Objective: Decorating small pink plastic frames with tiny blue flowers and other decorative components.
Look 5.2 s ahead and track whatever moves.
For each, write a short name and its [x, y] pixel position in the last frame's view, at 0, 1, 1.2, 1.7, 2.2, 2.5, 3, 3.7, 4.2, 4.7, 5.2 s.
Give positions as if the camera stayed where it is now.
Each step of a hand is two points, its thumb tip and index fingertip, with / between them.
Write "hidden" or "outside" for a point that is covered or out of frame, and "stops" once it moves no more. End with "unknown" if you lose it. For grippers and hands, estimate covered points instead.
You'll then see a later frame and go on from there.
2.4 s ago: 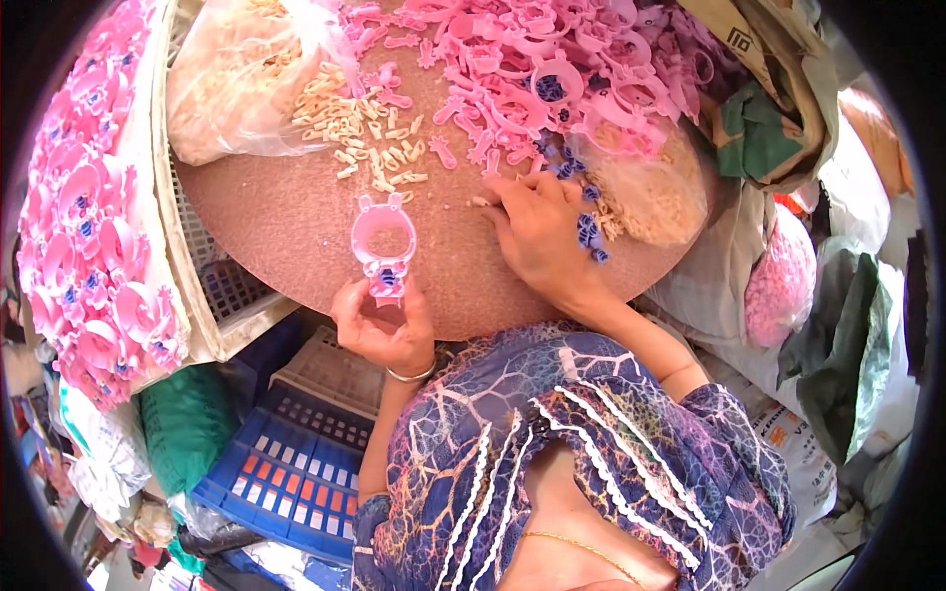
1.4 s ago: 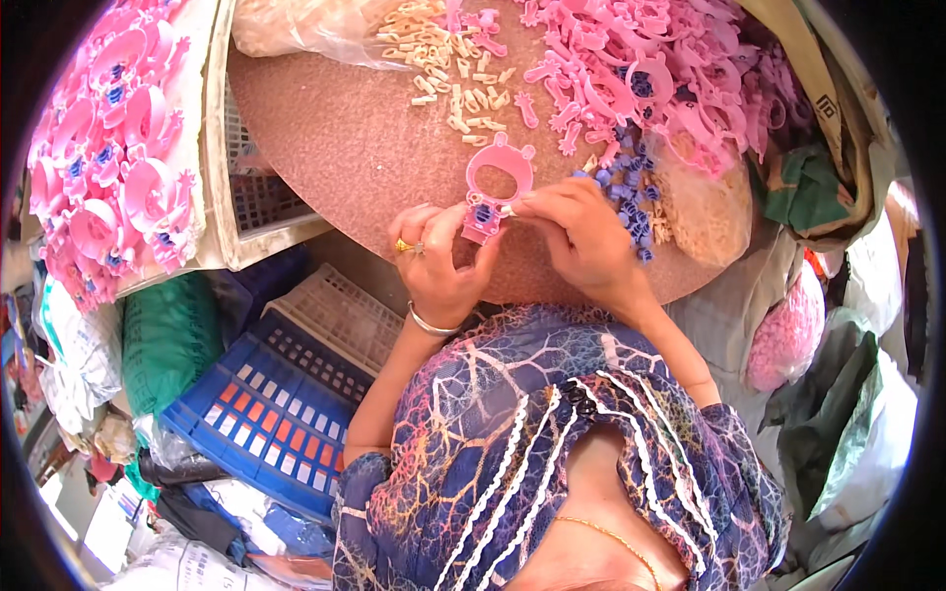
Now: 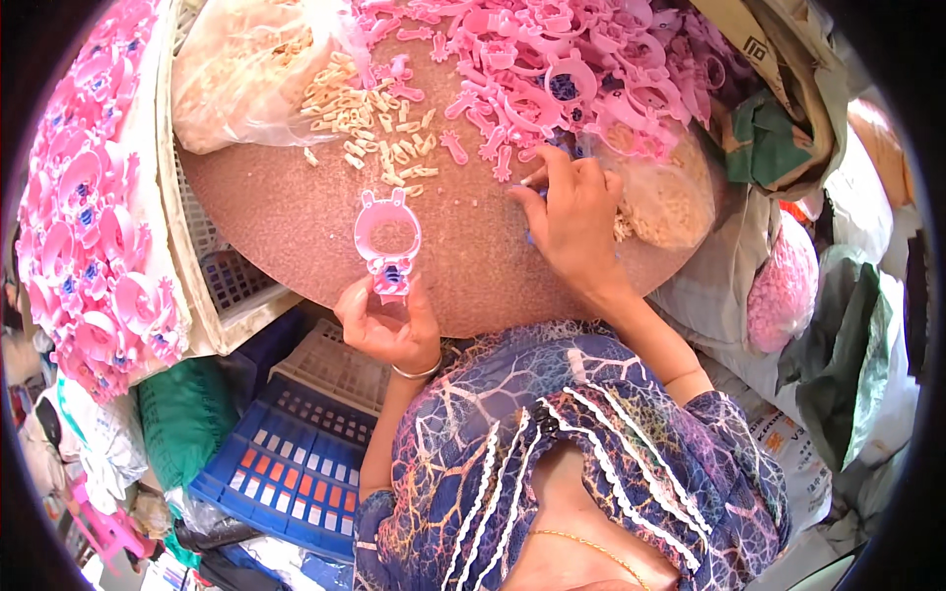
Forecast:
pink bear-shaped plastic frame with blue flower: [387, 244] [396, 241] [395, 240] [394, 240] [396, 238] [405, 236] [407, 233] [427, 232] [436, 232] stops
small beige plastic pin: hidden hidden hidden hidden hidden hidden hidden [494, 225] [465, 251] [459, 254] hidden
left hand: [419, 281]/[358, 290] [426, 276]/[370, 281] [425, 277]/[368, 282] [422, 278]/[366, 280] [423, 275]/[371, 276] [425, 271]/[379, 271] [428, 268]/[385, 266] [451, 267]/[406, 260] [457, 269]/[421, 266] [455, 273]/[435, 273] [455, 270]/[422, 277]
right hand: [514, 198]/[534, 153] [476, 205]/[464, 189] [447, 213]/[435, 194] [627, 213]/[624, 198] [579, 198]/[569, 184] [572, 204]/[557, 190] [579, 198]/[580, 177] [510, 224]/[501, 214] [472, 253]/[467, 237] [463, 261]/[474, 256] [464, 267]/[456, 245]

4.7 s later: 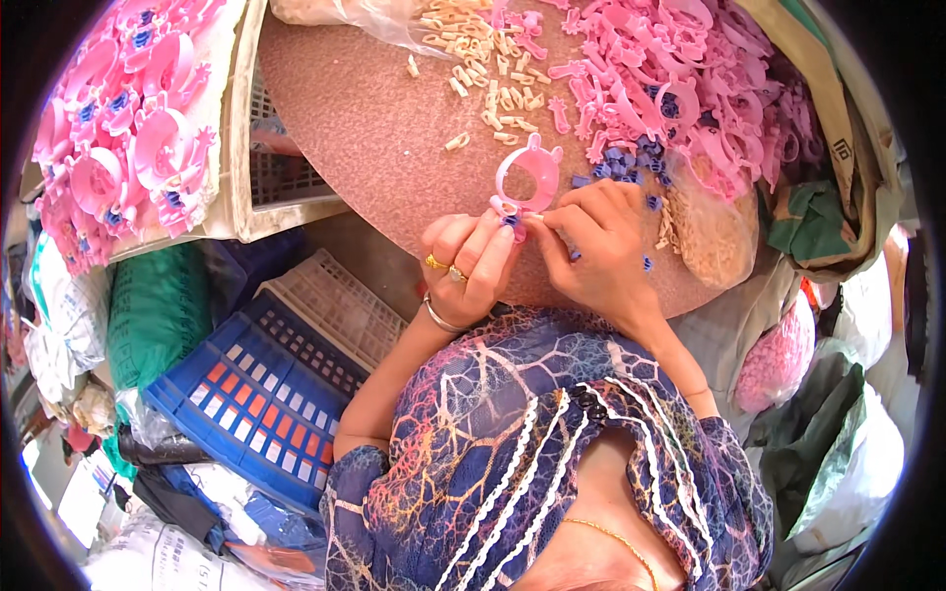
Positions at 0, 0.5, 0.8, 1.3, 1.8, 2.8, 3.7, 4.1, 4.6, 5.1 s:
pink bear-shaped plastic frame with blue flower: [525, 188] [523, 185] [525, 182] [519, 188] [517, 185] [531, 196] [501, 237] [457, 286] [458, 283] [466, 276]
left hand: [515, 234]/[506, 226] [515, 232]/[493, 225] [513, 235]/[498, 234] [515, 241]/[496, 233] [517, 234]/[492, 222] [527, 245]/[503, 226] [455, 243]/[476, 227] [425, 285]/[455, 282] [423, 273]/[448, 274] [453, 275]/[451, 286]
right hand: [533, 224]/[548, 222] [533, 230]/[538, 206] [524, 226]/[522, 198] [537, 230]/[518, 208] [549, 213]/[556, 188] [537, 218]/[571, 148] [495, 242]/[505, 175] [455, 268]/[452, 244] [458, 252]/[456, 229] [458, 252]/[460, 226]

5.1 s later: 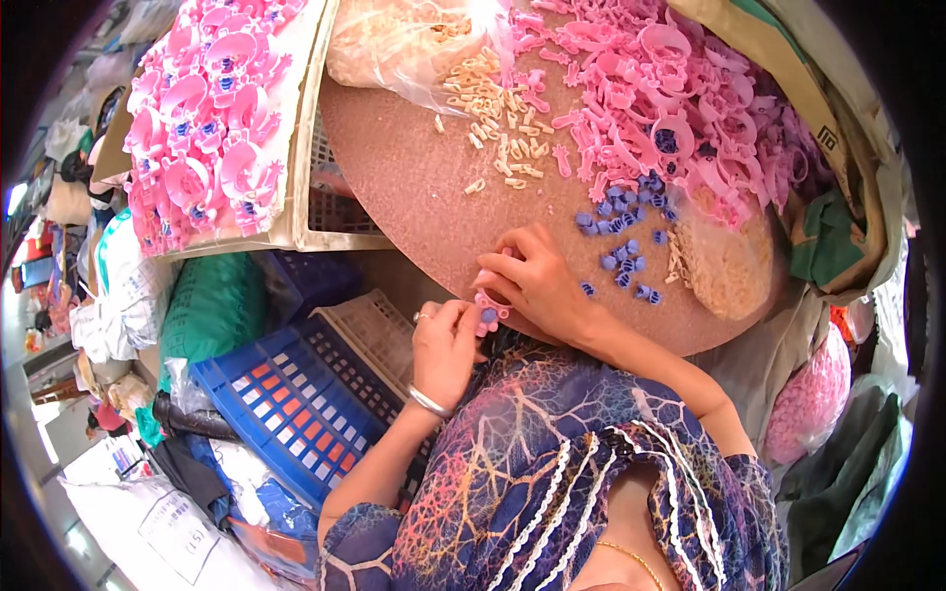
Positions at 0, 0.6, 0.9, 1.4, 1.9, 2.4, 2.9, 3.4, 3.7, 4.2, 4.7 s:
pink bear-shaped plastic frame with blue flower: [491, 307] [516, 253] [521, 246] [525, 248] [538, 242] [538, 247] [535, 245] [537, 245] [533, 249] [528, 247] [521, 241]
small pink plastic arm piece: hidden hidden hidden hidden [570, 229] [573, 213] [589, 215] [561, 275] [577, 243] [581, 266] [509, 244]
left hand: [480, 306]/[479, 318] [521, 275]/[502, 247] [526, 265]/[509, 238] [530, 267]/[499, 240] [536, 269]/[510, 237] [529, 278]/[510, 241] [528, 274]/[515, 237] [523, 277]/[514, 233] [525, 279]/[519, 232] [524, 277]/[497, 224] [521, 275]/[493, 230]
right hand: [484, 284]/[486, 261] [600, 206]/[598, 187] [588, 236]/[592, 208] [596, 207]/[601, 194] [576, 237]/[568, 223] [577, 223]/[576, 210] [587, 220]/[587, 205] [560, 273]/[563, 264] [567, 248]/[571, 238] [573, 270]/[554, 256] [528, 250]/[521, 235]

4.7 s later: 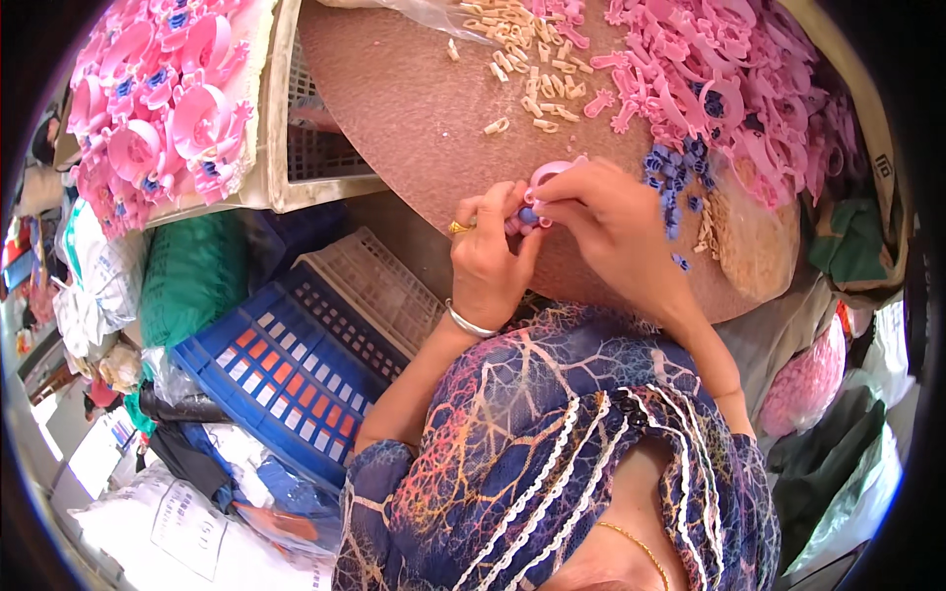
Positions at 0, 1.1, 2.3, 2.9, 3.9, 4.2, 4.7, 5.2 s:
pink bear-shaped plastic frame with blue flower: [542, 192] [565, 193] [516, 167] [521, 162] [573, 168] [572, 169] [574, 189] [531, 180]
small pink plastic arm piece: [532, 197] hidden [495, 155] [487, 152] hidden hidden hidden hidden
left hand: [536, 227]/[509, 177] [555, 219]/[534, 176] [521, 198]/[480, 152] [519, 197]/[494, 156] [533, 189]/[563, 167] [533, 193]/[566, 167] [543, 212]/[566, 179] [526, 217]/[515, 166]
right hand: [553, 204]/[548, 188] [557, 173]/[557, 159] [613, 133]/[617, 113] [550, 202]/[564, 197] [589, 230]/[585, 211] [597, 219]/[579, 196] [579, 238]/[553, 211] [614, 211]/[609, 192]

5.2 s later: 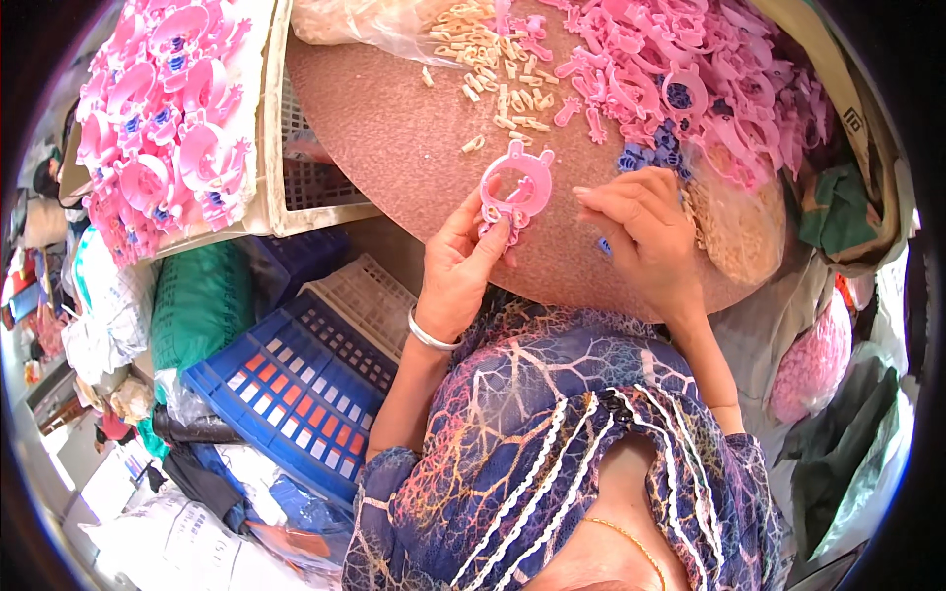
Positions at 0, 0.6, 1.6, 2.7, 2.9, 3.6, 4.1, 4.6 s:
pink bear-shaped plastic frame with blue flower: [513, 192] [484, 219] [528, 220] [514, 162] [528, 161] [535, 185] [478, 219] [459, 280]
small pink plastic arm piece: hidden [459, 208] [509, 214] hidden hidden hidden hidden hidden
small pink plastic arm piece: hidden hidden hidden [574, 148] [538, 219] [547, 210] [497, 229] hidden
left hand: [510, 228]/[497, 181] [471, 259]/[488, 223] [503, 256]/[450, 193] [484, 186]/[503, 173] [497, 186]/[511, 169] [516, 214]/[510, 188] [460, 239]/[479, 234] [467, 264]/[479, 269]
right hand: [591, 212]/[582, 194] [592, 220]/[587, 203] [534, 234]/[519, 230] [591, 157]/[578, 142] [551, 225]/[540, 207] [554, 213]/[573, 171] [554, 184]/[564, 130] [439, 239]/[407, 205]

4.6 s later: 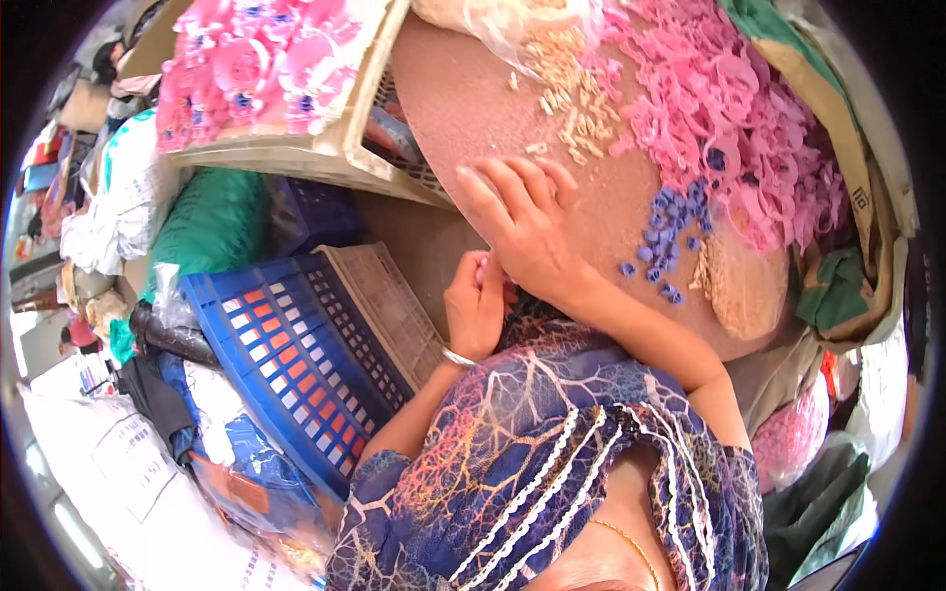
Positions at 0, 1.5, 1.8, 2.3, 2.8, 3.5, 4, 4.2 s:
plain pink bear-shaped plastic frame: hidden hidden hidden hidden [589, 190] [580, 185] [546, 168] [546, 154]
left hand: [494, 255]/[502, 266] outside [453, 174]/[464, 158] [551, 235]/[561, 223] [576, 249]/[557, 194] [576, 242]/[571, 184] [502, 194]/[537, 162] [528, 200]/[532, 159]
right hand: [484, 216]/[468, 175] [560, 256]/[545, 238] [587, 228]/[593, 187] [668, 177]/[694, 148] [585, 253]/[588, 223] [661, 204]/[668, 203] [674, 210]/[687, 206] [670, 210]/[681, 198]

